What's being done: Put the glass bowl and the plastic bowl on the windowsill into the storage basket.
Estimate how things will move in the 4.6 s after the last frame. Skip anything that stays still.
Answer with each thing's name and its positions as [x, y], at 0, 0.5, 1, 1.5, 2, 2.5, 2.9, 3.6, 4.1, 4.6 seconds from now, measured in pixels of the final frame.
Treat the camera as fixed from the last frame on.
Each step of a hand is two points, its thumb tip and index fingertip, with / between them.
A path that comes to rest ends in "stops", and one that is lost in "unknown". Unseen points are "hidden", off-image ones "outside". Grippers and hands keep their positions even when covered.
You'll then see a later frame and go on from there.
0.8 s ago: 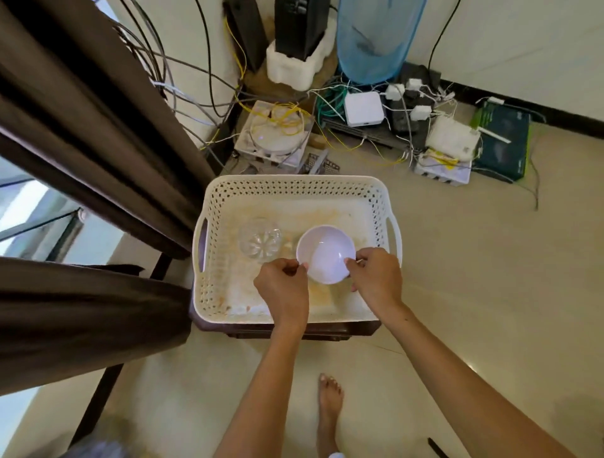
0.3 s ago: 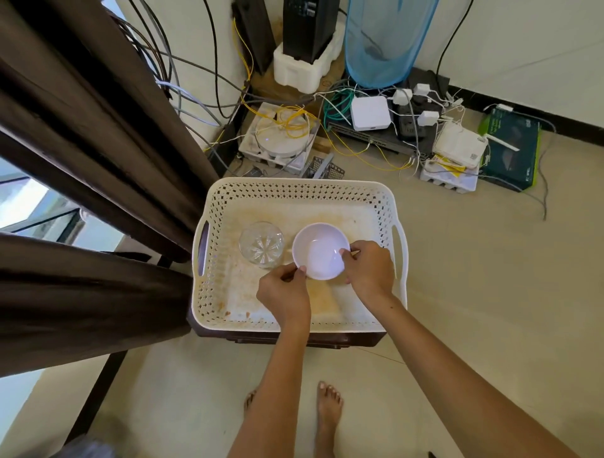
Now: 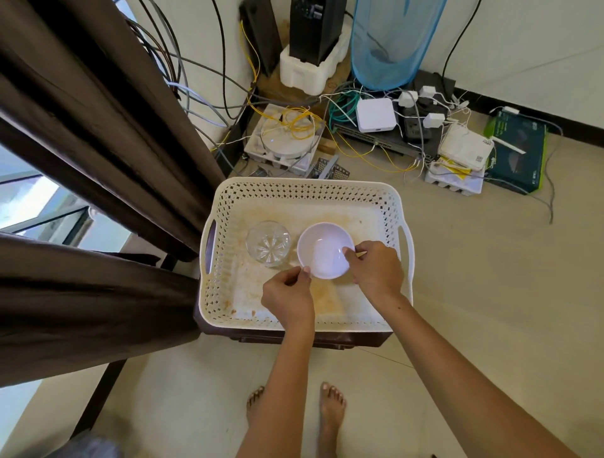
clear glass bowl: hidden hidden hidden [80, 206] [105, 212] [110, 233] [132, 246] [331, 233] [385, 268] [371, 268]
left hand: [304, 269]/[303, 269] [214, 231]/[214, 231] [10, 172]/[29, 180] [52, 230]/[63, 235] [100, 215]/[105, 223] [97, 241]/[111, 251] [122, 257]/[138, 269] [314, 239]/[315, 240] [367, 268]/[363, 289] [352, 271]/[346, 285]
right hand: [347, 245]/[352, 253] [283, 219]/[279, 218] [77, 198]/[70, 203] [87, 215]/[90, 211] [116, 205]/[127, 208] [130, 235]/[131, 239] [155, 236]/[165, 246] [351, 230]/[341, 253] [400, 280]/[386, 291] [385, 284]/[377, 288]

